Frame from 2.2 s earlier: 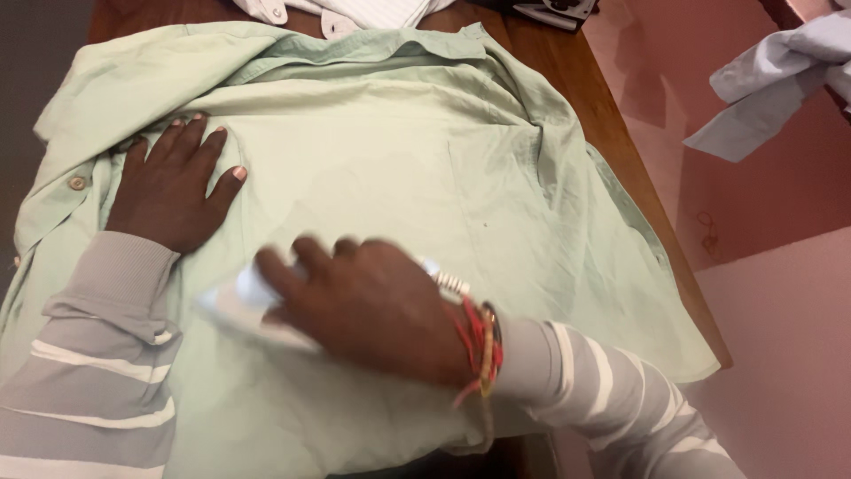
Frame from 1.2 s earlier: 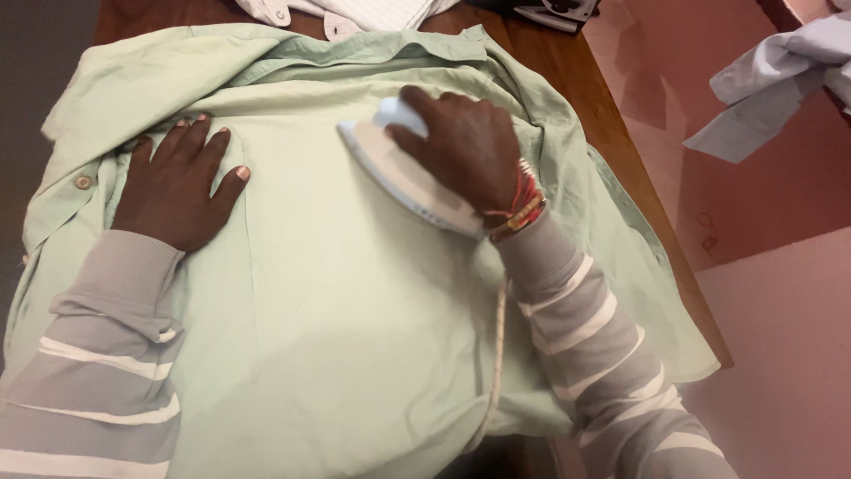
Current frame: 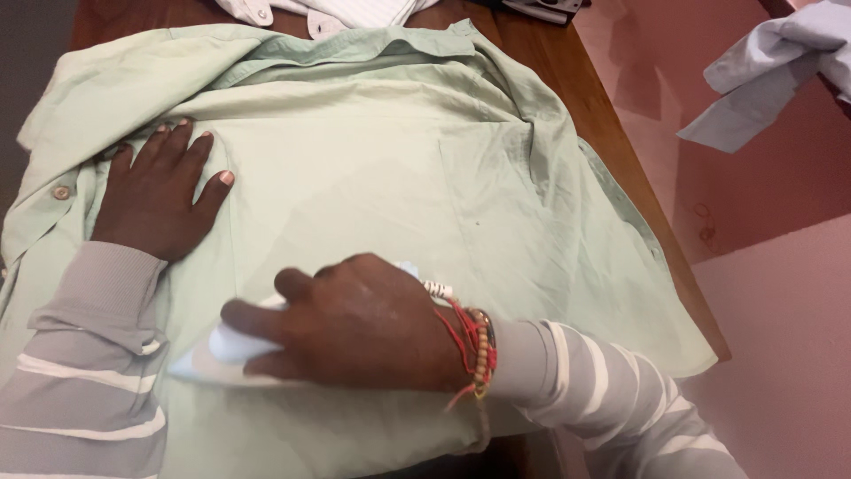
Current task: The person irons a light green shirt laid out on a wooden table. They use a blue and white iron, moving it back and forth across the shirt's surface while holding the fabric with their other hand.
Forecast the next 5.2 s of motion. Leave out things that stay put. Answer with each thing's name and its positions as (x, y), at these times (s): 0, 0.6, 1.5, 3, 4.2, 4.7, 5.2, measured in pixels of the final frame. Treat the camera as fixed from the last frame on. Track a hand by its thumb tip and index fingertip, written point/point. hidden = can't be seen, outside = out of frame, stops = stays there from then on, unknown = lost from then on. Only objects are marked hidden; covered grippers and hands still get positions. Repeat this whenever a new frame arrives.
blue and white iron: (293, 338) (408, 171) (302, 325) (433, 161) (297, 331) (373, 195) (447, 151)
right hand: (256, 376)/(239, 315) (377, 133)/(392, 103) (272, 359)/(249, 303) (407, 122)/(423, 94) (252, 373)/(243, 309) (337, 165)/(346, 127) (425, 108)/(443, 86)

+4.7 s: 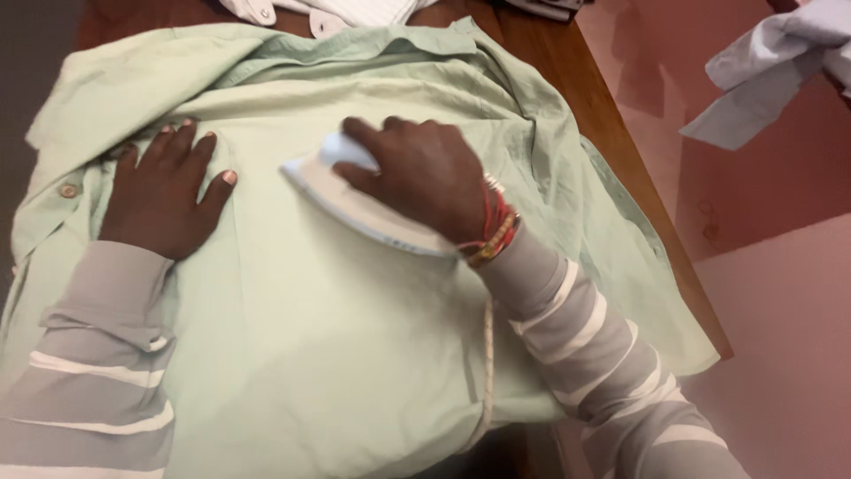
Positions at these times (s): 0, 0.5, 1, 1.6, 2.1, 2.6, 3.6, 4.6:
blue and white iron: (375, 197) (447, 153) (370, 236) (299, 351) (395, 179) (429, 164) (340, 255) (353, 243)
right hand: (339, 168)/(348, 130) (426, 111)/(444, 89) (336, 217)/(335, 176) (259, 396)/(239, 337) (361, 149)/(379, 118) (403, 127)/(420, 101) (298, 253)/(304, 196) (341, 235)/(329, 189)

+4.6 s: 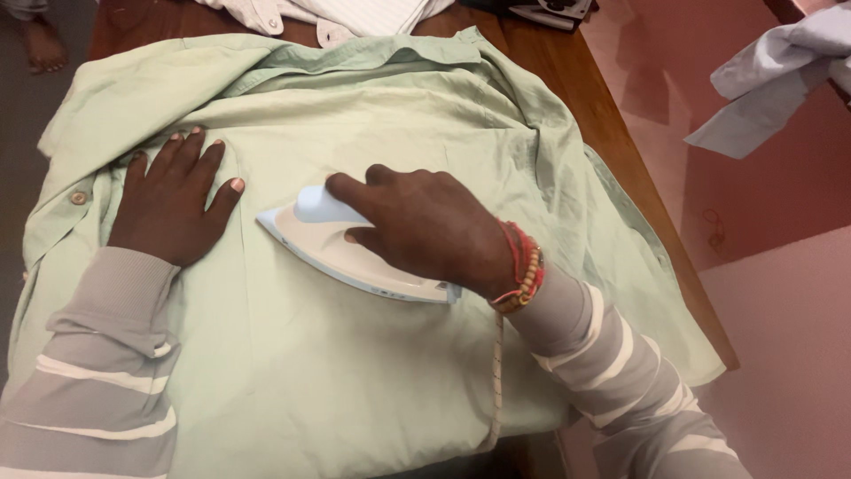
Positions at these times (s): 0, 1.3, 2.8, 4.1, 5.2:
blue and white iron: (362, 245) (390, 210) (446, 179) (413, 211) (339, 238)
right hand: (350, 237)/(339, 191) (380, 189)/(380, 141) (452, 153)/(450, 107) (412, 198)/(390, 143) (312, 222)/(305, 170)

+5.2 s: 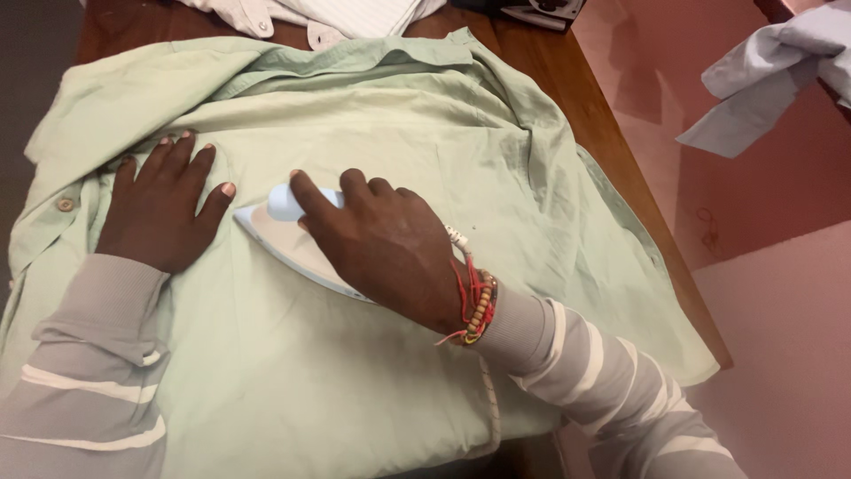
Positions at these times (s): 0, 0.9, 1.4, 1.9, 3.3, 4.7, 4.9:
blue and white iron: (335, 242) (384, 196) (400, 183) (425, 169) (468, 153) (308, 308) (305, 290)
right hand: (307, 227)/(299, 175) (360, 159)/(369, 122) (383, 138)/(391, 106) (413, 120)/(421, 93) (459, 99)/(473, 76) (308, 310)/(268, 254) (297, 286)/(261, 233)

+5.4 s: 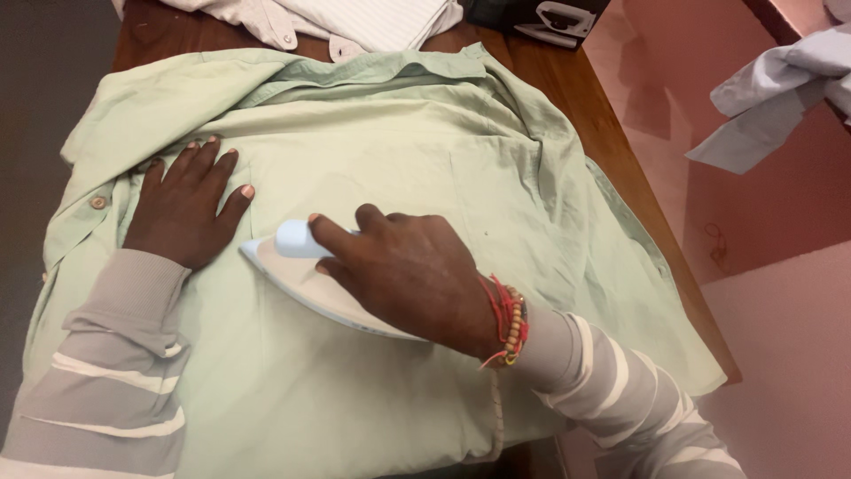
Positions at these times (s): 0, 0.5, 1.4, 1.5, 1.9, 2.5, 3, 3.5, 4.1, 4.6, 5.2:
blue and white iron: (346, 279) (364, 249) (401, 197) (403, 194) (410, 190) (427, 184) (465, 165) (472, 162) (371, 266) (344, 282) (379, 237)
right hand: (324, 269)/(317, 226) (343, 228)/(350, 189) (387, 167)/(383, 117) (388, 163)/(386, 116) (396, 155)/(394, 115) (417, 147)/(424, 112) (458, 121)/(468, 89) (463, 120)/(471, 88) (351, 252)/(334, 204) (331, 271)/(307, 223) (363, 205)/(355, 167)

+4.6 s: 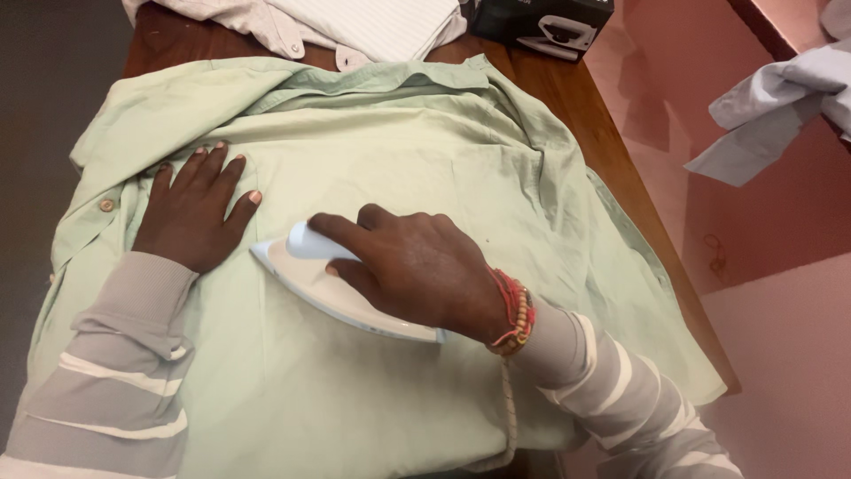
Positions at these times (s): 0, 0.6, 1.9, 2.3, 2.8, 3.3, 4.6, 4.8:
blue and white iron: (352, 282) (386, 239) (429, 209) (437, 202) (456, 190) (475, 184) (482, 188) (453, 210)
right hand: (339, 272)/(317, 225) (371, 208)/(364, 171) (416, 167)/(426, 142) (428, 160)/(435, 128) (445, 145)/(458, 119) (463, 139)/(477, 112) (467, 148)/(476, 115) (434, 177)/(436, 141)

